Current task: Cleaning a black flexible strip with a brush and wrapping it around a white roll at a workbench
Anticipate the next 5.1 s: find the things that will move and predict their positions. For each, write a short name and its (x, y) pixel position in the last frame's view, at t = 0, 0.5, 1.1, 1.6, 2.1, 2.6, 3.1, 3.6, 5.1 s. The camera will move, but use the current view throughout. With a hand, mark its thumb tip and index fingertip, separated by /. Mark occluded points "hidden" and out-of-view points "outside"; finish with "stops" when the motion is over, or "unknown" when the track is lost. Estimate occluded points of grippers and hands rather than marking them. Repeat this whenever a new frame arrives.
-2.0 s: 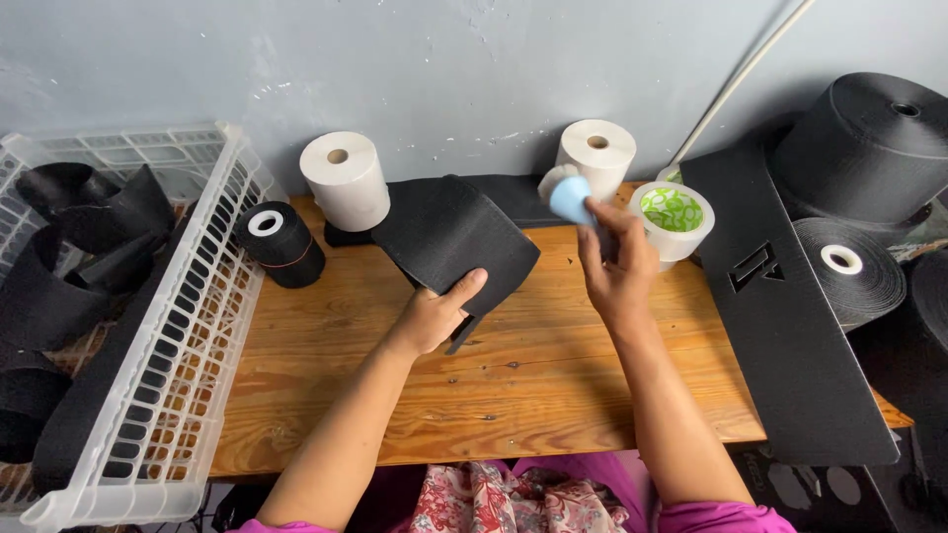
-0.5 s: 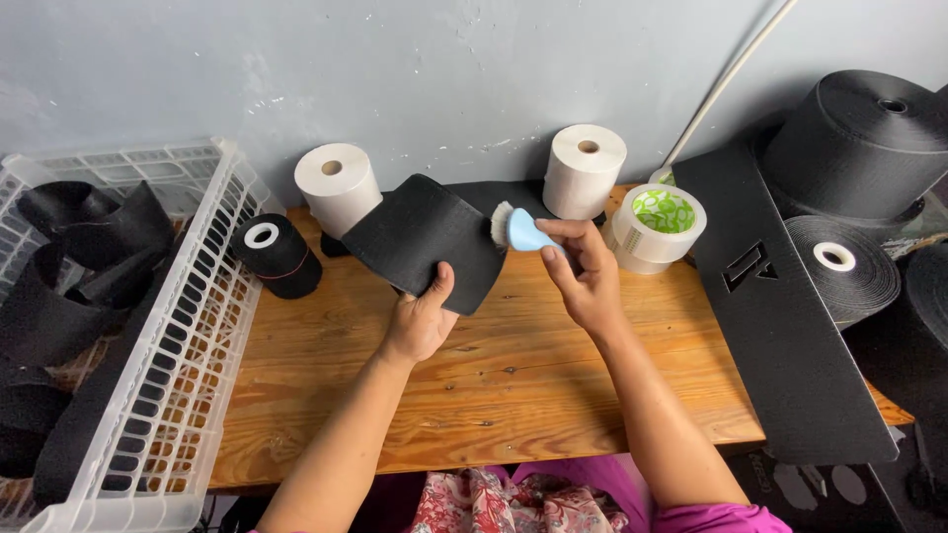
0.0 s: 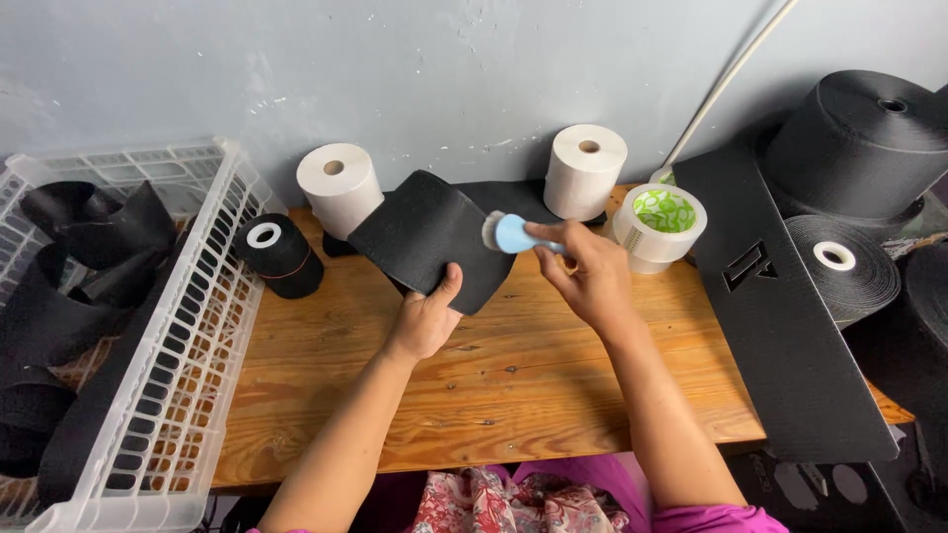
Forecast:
black flexible strip: (432, 240) (464, 261) (444, 248) (434, 245) (463, 254) (442, 266) (398, 208) (334, 220) (359, 182)
light blue brush: (518, 235) (520, 229) (467, 299) (462, 341) (521, 252) (476, 292) (521, 271) (501, 282) (553, 275)
left hand: (453, 260)/(460, 227) (475, 290)/(476, 260) (503, 288)/(505, 246) (476, 253)/(483, 225) (505, 296)/(504, 283) (474, 290)/(487, 268) (436, 262)/(426, 241) (346, 286)/(306, 201) (362, 231)/(347, 165)
right hand: (529, 247)/(530, 235) (523, 280)/(545, 279) (496, 306)/(479, 281) (493, 332)/(478, 323) (545, 262)/(534, 235) (507, 295)/(493, 272) (540, 277)/(534, 256) (520, 282)/(513, 266) (413, 484)/(410, 494)

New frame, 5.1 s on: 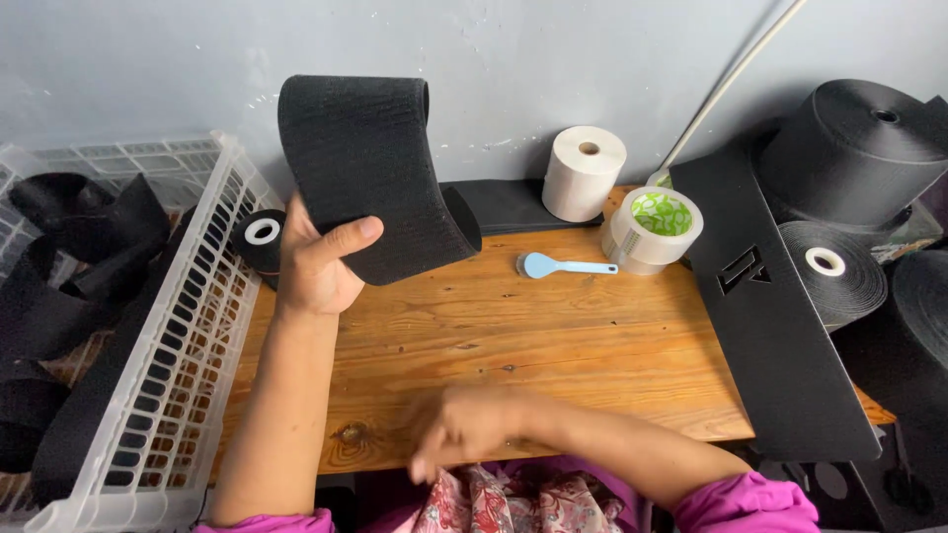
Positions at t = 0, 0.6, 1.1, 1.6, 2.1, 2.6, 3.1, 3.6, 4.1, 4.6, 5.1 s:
black flexible strip: (370, 175) (373, 172) (345, 174) (402, 190) (491, 275) (512, 277) (521, 211) (510, 149) (488, 168) (501, 173) (451, 182)
light blue brush: (555, 266) (555, 266) outside (463, 331) (490, 296) (514, 264) (536, 235) stops
left hand: (374, 224)/(358, 157) (380, 223)/(351, 154) (349, 233)/(325, 150) (397, 250)/(372, 168) (452, 322)/(491, 230) (437, 323)/(474, 248) (405, 273)/(413, 269) (345, 140)/(328, 121) (378, 151)/(381, 126) (498, 190)/(497, 141) (565, 204)/(543, 141)
right hand: (419, 473)/(415, 483) (514, 286)/(508, 273) (529, 508)/(536, 506) (481, 327)/(479, 320) (561, 209)/(518, 243) (600, 209)/(577, 207) (674, 150)/(694, 148) (693, 143)/(713, 117) (623, 142)/(615, 134) (595, 156)/(580, 144) (574, 164)/(569, 149)

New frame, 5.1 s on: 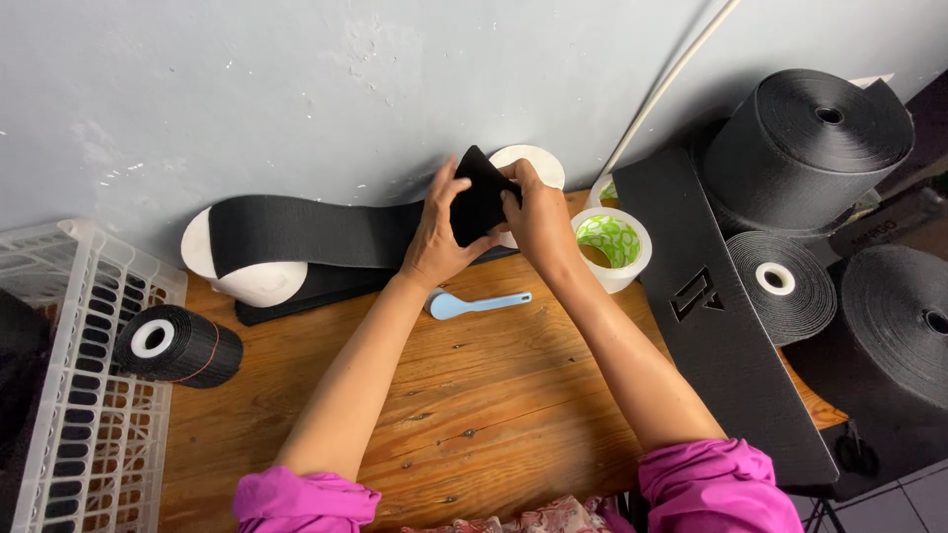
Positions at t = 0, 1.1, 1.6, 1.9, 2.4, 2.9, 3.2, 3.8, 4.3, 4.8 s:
black flexible strip: (370, 235) (373, 240) (374, 239) (374, 239) (377, 240) (376, 239) (376, 240) (375, 241) (370, 243) (330, 224)
white label roll: (530, 172) (518, 191) (530, 188) (535, 186) (566, 158) (560, 162) (547, 169) (536, 184) (518, 194) (516, 194)
left hand: (503, 239)/(469, 176) (494, 232)/(473, 197) (500, 240)/(483, 205) (502, 249)/(487, 210) (504, 253)/(500, 205) (505, 250)/(504, 214) (512, 249)/(502, 217) (514, 250)/(491, 230) (502, 254)/(477, 172) (427, 242)/(422, 173)
right hand: (507, 196)/(499, 180) (502, 237)/(522, 178) (519, 214)/(542, 178) (526, 206)/(548, 174) (560, 175)/(591, 144) (553, 187)/(588, 150) (537, 193)/(569, 155) (518, 208)/(548, 170) (500, 222)/(525, 183) (494, 227)/(519, 171)

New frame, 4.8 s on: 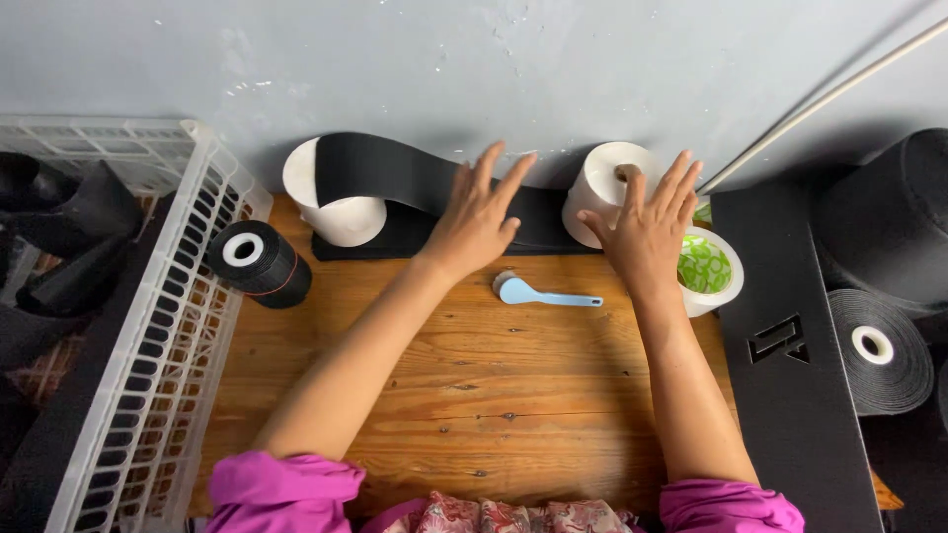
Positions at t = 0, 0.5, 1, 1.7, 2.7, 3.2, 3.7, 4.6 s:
black flexible strip: (430, 181) (423, 192) (445, 216) (469, 221) stops
white label roll: (335, 204) (338, 207) (338, 202) (270, 136) (345, 186) (345, 192) stops
left hand: (515, 220)/(534, 150) (351, 243)/(314, 127) (362, 224)/(318, 120) (307, 180)/(178, 28) (370, 216)/(316, 107) (371, 225)/(326, 125) (433, 342)/(441, 302) (413, 306)/(420, 279)
right hand: (584, 221)/(628, 171) (427, 241)/(429, 176) (413, 231)/(415, 187) (379, 245)/(388, 196) (385, 254)/(423, 204) (400, 255)/(417, 205) (540, 307)/(551, 277) (550, 301)/(553, 282)

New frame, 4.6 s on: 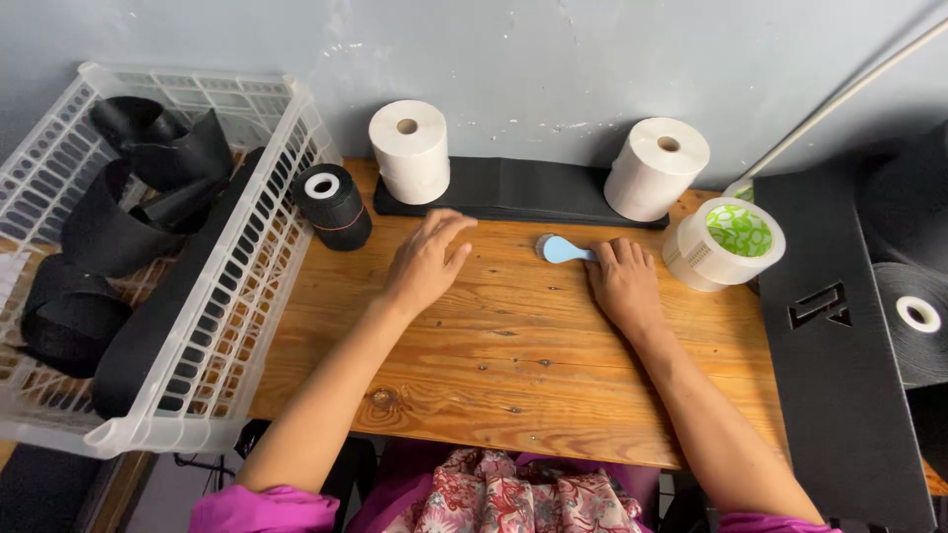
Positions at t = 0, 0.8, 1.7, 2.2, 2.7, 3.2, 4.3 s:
light blue brush: (566, 250) (563, 251) (575, 245) (638, 210) (627, 227) (558, 227) (572, 256)
black flexible strip: (163, 142) (164, 135) (296, 47) (567, 293) (546, 274) (525, 263) (492, 296)
left hand: (466, 250)/(474, 225) (227, 162)/(217, 115) (288, 43)/(239, 13) (454, 297)/(457, 304) (480, 271)/(495, 232) (472, 252)/(479, 236) (394, 239)/(395, 205)
right hand: (590, 269)/(594, 251) (590, 266)/(596, 253) (595, 266)/(606, 253) (642, 236)/(648, 236) (613, 258)/(634, 252) (567, 254)/(583, 251) (579, 324)/(595, 286)

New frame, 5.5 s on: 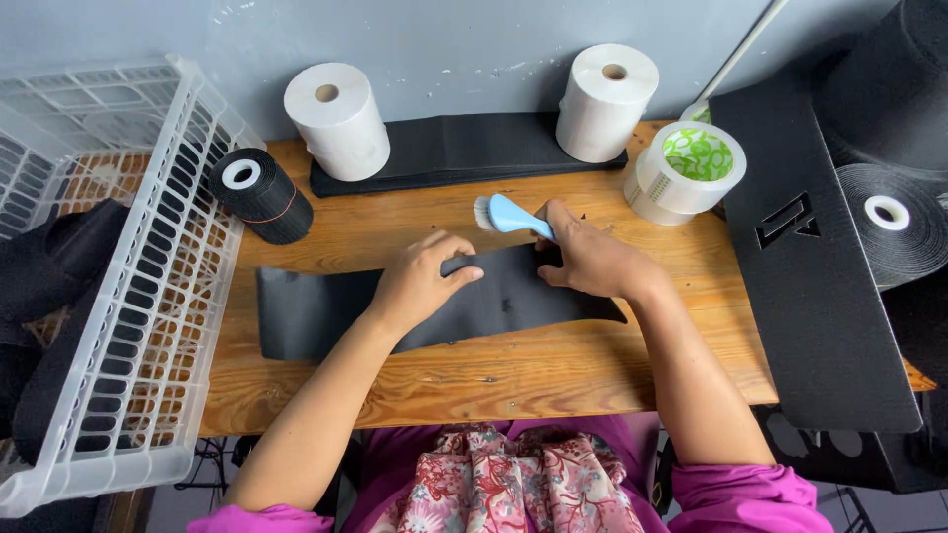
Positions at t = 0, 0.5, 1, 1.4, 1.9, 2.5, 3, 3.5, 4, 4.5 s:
light blue brush: (514, 218) (556, 190) (549, 193) (541, 252) (489, 241) (510, 349) (496, 260) (509, 246) (488, 287) (500, 247)
black flexible strip: (459, 303) (455, 238) (396, 286) (392, 293) (381, 293) (380, 293) (373, 292) stops
left hand: (478, 272)/(471, 255) (439, 240)/(429, 250) (452, 281)/(474, 269) (488, 313)/(482, 298) (478, 296)/(459, 202) (464, 269)/(475, 224) (461, 261)/(469, 231) (474, 276)/(463, 238) (460, 265)/(464, 234) (458, 262)/(465, 232)
right hand: (539, 275)/(543, 234) (558, 230)/(574, 211) (571, 221)/(573, 203) (577, 283)/(572, 252) (509, 254)/(506, 236) (515, 323)/(503, 323) (507, 271)/(497, 262) (527, 256)/(530, 250) (506, 276)/(508, 271) (513, 249)/(519, 247)

